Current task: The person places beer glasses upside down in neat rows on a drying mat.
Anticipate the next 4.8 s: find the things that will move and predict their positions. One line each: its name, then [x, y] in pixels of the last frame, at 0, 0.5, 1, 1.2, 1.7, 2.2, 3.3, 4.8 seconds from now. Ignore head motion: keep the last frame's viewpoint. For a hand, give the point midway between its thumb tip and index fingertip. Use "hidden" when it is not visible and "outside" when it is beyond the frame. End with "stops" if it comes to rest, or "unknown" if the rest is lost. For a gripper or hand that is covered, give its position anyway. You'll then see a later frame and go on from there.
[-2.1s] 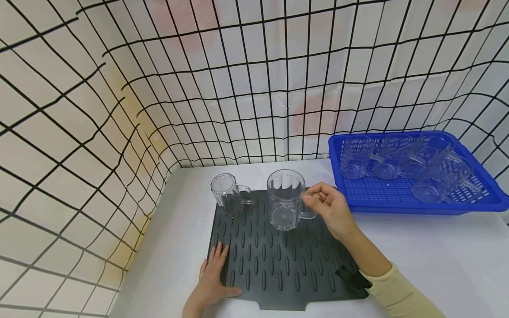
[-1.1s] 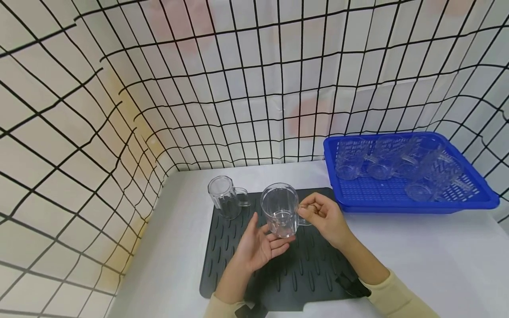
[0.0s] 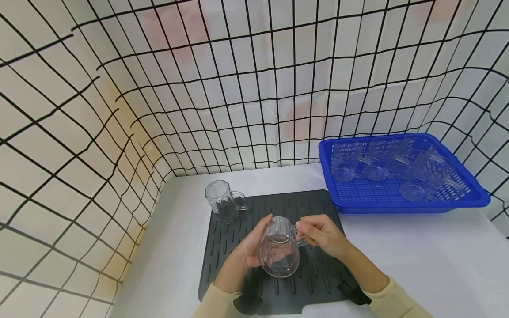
clear beer mug: [279, 246] [275, 248] [272, 247] [271, 251] [269, 247] [267, 242] [269, 233] [266, 223]
left hand: [284, 225] [278, 219] [270, 211] [271, 212] [267, 215] [265, 217] [273, 217] [265, 209]
right hand: [303, 232] [300, 221] [306, 206] [308, 205] [307, 209] [304, 211] [296, 219] [289, 216]

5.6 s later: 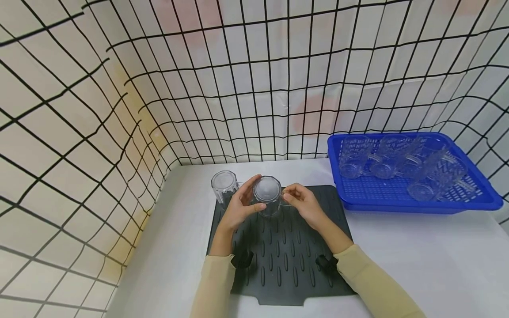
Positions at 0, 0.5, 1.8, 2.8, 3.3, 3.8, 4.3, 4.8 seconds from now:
left hand: [264, 190] [263, 188] [260, 186] [251, 201] [248, 213] [246, 227] [245, 239] [242, 247]
right hand: [287, 194] [284, 190] [284, 182] [305, 184] [314, 188] [330, 189] [347, 189] [362, 186]

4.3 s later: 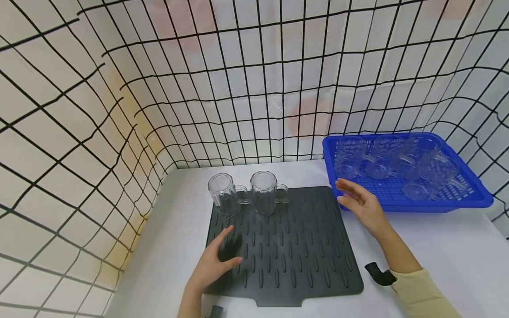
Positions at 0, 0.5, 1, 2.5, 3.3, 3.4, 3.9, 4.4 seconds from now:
left hand: [242, 241] [239, 249] [241, 254] [241, 258] unknown
right hand: [342, 189] [357, 186] [368, 185] [460, 172] [472, 171] [471, 172] [463, 175] [454, 182]

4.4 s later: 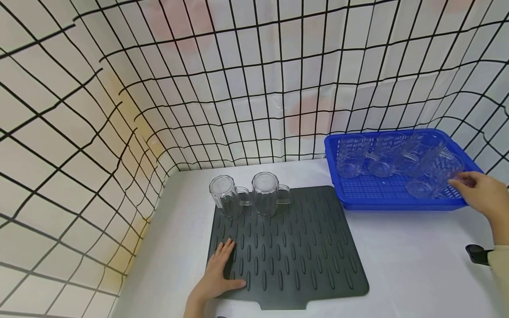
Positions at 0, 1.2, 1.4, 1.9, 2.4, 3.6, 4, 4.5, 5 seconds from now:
clear beer mug: [434, 173] [438, 173] [438, 172] [436, 168] [432, 160] [401, 168] [385, 173] [364, 183] [346, 193]
right hand: [461, 179] [465, 177] [467, 172] [466, 168] [466, 158] [434, 169] [416, 174] [396, 184] [378, 192]

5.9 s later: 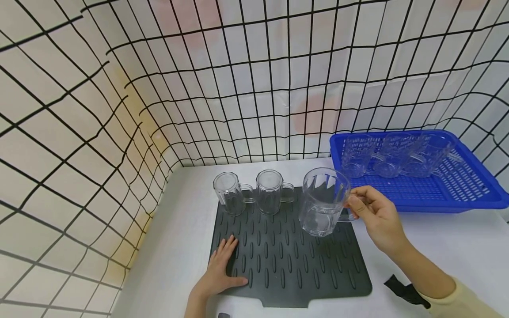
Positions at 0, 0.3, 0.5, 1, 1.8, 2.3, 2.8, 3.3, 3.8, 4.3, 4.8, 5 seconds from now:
clear beer mug: [323, 202] [315, 205] [311, 207] [304, 210] [297, 215] [294, 220] [289, 232] [287, 245] [289, 249] stops
right hand: [352, 199] [342, 201] [338, 202] [331, 206] [322, 211] [320, 217] [315, 234] [312, 249] [313, 253] [327, 228] [334, 222] [335, 220]

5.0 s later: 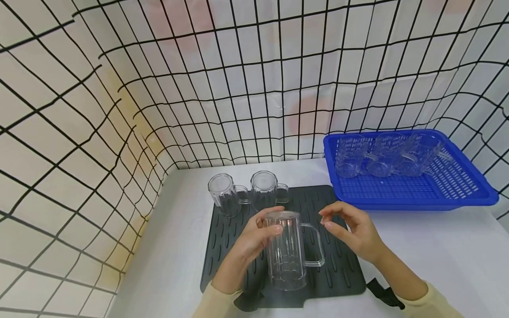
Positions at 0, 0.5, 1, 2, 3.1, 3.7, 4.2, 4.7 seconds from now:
clear beer mug: [285, 250] [285, 243] [286, 236] [292, 233] [303, 207] [305, 198] [305, 191] [303, 188]
left hand: [288, 217] [287, 218] [289, 219] [295, 217] [297, 196] [300, 189] [301, 182] [302, 180]
right hand: [327, 220] [326, 219] [319, 217] [317, 222] [324, 202] [325, 195] [325, 187] [323, 186]

